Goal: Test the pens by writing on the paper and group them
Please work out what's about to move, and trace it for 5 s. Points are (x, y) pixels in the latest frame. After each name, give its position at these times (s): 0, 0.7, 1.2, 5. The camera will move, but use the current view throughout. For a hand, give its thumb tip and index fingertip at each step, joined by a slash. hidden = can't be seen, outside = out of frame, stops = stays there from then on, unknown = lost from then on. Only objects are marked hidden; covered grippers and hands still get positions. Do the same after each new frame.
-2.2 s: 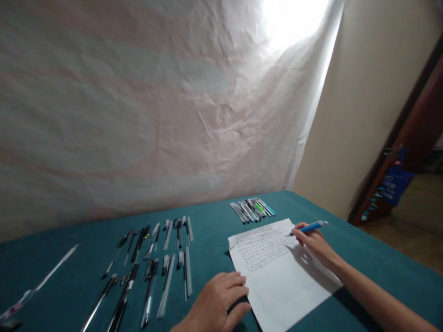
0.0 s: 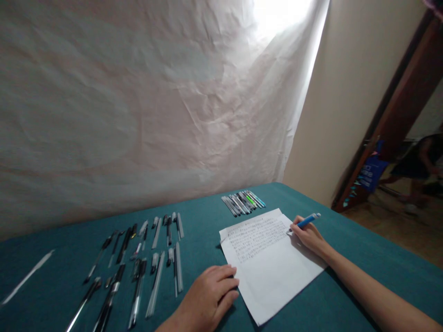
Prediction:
blue and white pen: (305, 222) (307, 221) (243, 263) (253, 205)
left hand: (236, 294)/(244, 286) (235, 295)/(244, 287) (244, 321)/(243, 276) (153, 241)/(153, 236)
right hand: (293, 226)/(295, 230) (292, 222)/(294, 228) (231, 253)/(229, 250) (179, 241)/(181, 243)

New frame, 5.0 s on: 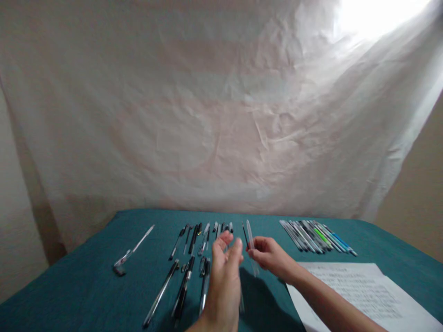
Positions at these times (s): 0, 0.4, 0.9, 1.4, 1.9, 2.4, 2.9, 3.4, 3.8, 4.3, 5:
clear pen barrel: (252, 245) (257, 254) (259, 263) (225, 247) (231, 253) (246, 269) (246, 273) (250, 274) (253, 276) stops
black ink refill: (247, 243) (252, 250) (285, 223) (271, 262) (273, 265) (258, 270) hidden hidden hidden hidden hidden
small black pen end plug: hidden hidden hidden hidden hidden hidden hidden hidden (257, 245) (283, 285) (281, 283)
left hand: (236, 245)/(230, 238) (264, 273)/(259, 262) (275, 287)/(271, 280) (233, 250)/(234, 247) (241, 256)/(240, 254) (257, 270)/(256, 270) (256, 272)/(255, 269) (259, 275)/(259, 273) (266, 280)/(263, 276) stops
right hand: (248, 252)/(249, 255) (252, 264)/(257, 267) (283, 226)/(281, 233) (283, 267)/(286, 277) (283, 268)/(287, 279) (271, 269)/(274, 275) (249, 236)/(249, 241) (233, 233)/(232, 232) (255, 247)/(249, 246) (287, 292)/(283, 292) (284, 290)/(281, 287)

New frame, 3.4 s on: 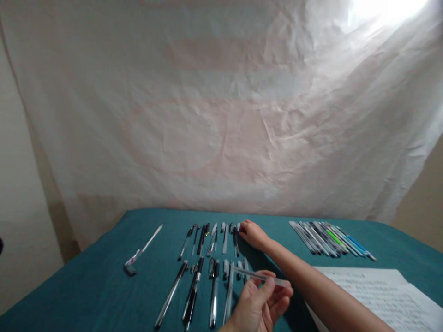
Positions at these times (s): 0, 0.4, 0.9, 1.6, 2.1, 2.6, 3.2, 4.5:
clear pen barrel: (263, 278) (267, 281) stops
small black pen end plug: hidden (268, 247) (300, 291) (298, 289) (297, 292) (300, 298) (300, 297) (298, 294)
left hand: (273, 279)/(273, 277) (282, 285)/(277, 281) (280, 286)/(276, 281) (281, 286)/(280, 281) (285, 290)/(283, 283) (288, 289)/(287, 286) (290, 291)/(287, 285) (286, 290)/(285, 284)
right hand: (242, 233)/(241, 233) (267, 249)/(260, 247) (306, 298)/(302, 299) (302, 296)/(299, 294) (301, 298)/(299, 300) (299, 292)/(305, 312) (301, 290)/(303, 314) (301, 296)/(303, 315)

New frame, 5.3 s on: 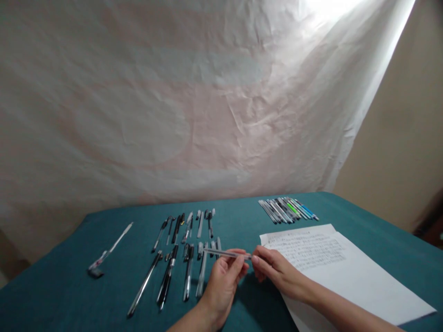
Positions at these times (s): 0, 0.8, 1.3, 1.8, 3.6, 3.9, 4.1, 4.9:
clear pen barrel: (230, 254) (274, 240) (375, 240) hidden (283, 249) (281, 256) (280, 261) (276, 263)
small black pen end plug: (253, 257) (288, 252) (403, 238) hidden (301, 258) (300, 268) (298, 274) hidden
clear pen cap: (214, 212) (214, 212) (214, 212) (214, 212) (214, 212) (218, 214) (222, 215) (239, 222)
left hand: (244, 257)/(243, 253) (268, 283)/(275, 280) (284, 324)/(288, 288) unknown
right hand: (254, 259)/(257, 273) (267, 238)/(259, 233) (345, 236)/(343, 238) unknown

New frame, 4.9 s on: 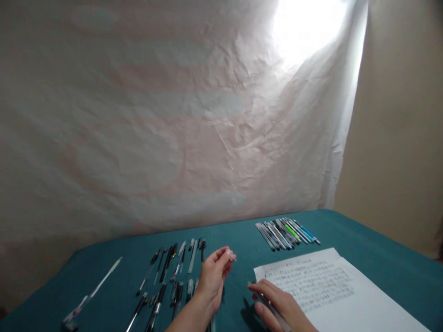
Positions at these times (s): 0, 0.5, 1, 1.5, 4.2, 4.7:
clear pen barrel: (271, 308) (266, 319) (272, 323) (270, 326) (255, 241) (252, 242)
clear pen cap: (232, 255) (240, 285) (242, 289) (244, 291) (246, 232) (246, 232)
left hand: (230, 251)/(230, 248) (238, 279)/(237, 279) (240, 281)/(237, 281) (243, 282)/(240, 283) unknown
right hand: (258, 307)/(250, 292) (267, 319)/(260, 317) (268, 317)/(260, 315) (264, 314)/(251, 312) (249, 248)/(251, 245) (202, 327)/(203, 329)

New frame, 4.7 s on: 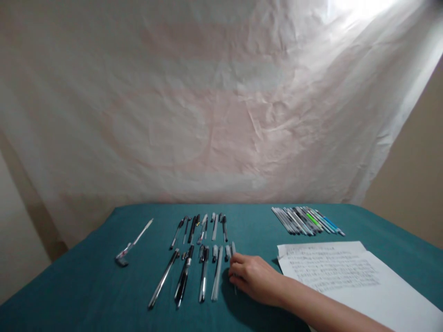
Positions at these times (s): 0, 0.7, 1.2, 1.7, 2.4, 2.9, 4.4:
clear pen barrel: (235, 258) (262, 251) (262, 252) (260, 248) (238, 230) (224, 227) (221, 215)
black ink refill: hidden hidden hidden (255, 247) (261, 265) (267, 244) hidden
right hand: (234, 279)/(233, 282) (264, 264)/(258, 259) (267, 262)/(262, 253) (265, 260)/(262, 259) (270, 275)/(266, 275) (278, 249)/(273, 255) (245, 264)/(243, 263)

